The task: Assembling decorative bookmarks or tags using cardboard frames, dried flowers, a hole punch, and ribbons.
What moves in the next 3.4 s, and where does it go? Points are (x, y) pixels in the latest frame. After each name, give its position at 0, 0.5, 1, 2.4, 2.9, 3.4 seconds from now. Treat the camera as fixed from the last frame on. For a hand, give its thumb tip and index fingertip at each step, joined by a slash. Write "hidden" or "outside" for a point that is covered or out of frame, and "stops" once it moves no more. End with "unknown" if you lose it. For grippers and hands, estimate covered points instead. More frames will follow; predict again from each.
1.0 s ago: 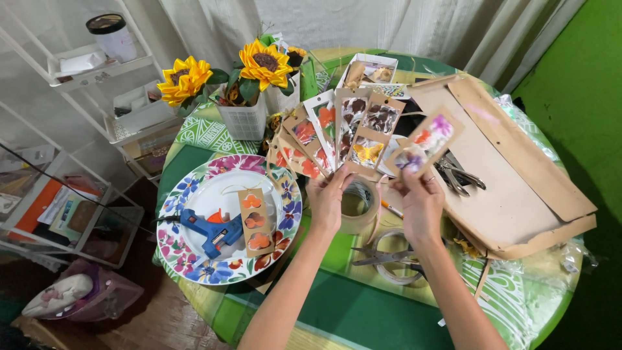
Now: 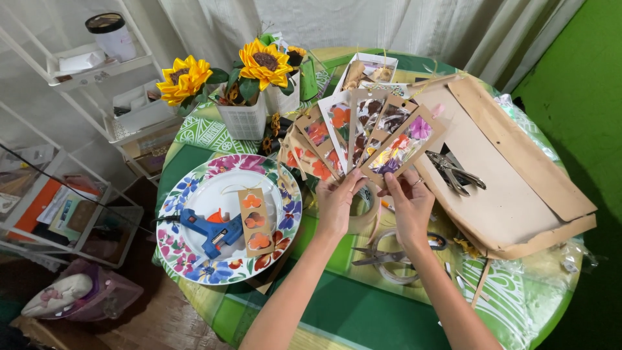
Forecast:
fan of pressed-flower cardboard bookmarks: (342, 134) (339, 134) (344, 138) (364, 143) (362, 165) (354, 198)
cardboard bookmark with purple and orange petals: (402, 149) (397, 149) (397, 161) (412, 182) (416, 191) (412, 230)
left hand: (359, 175)/(351, 163) (361, 175)/(349, 164) (364, 175)/(351, 156) (369, 187)/(366, 173) (379, 200)/(358, 191) (364, 239)/(362, 234)
right hand: (386, 174)/(386, 169) (383, 175)/(382, 170) (447, 168)/(450, 151) (449, 144)/(447, 101) unknown

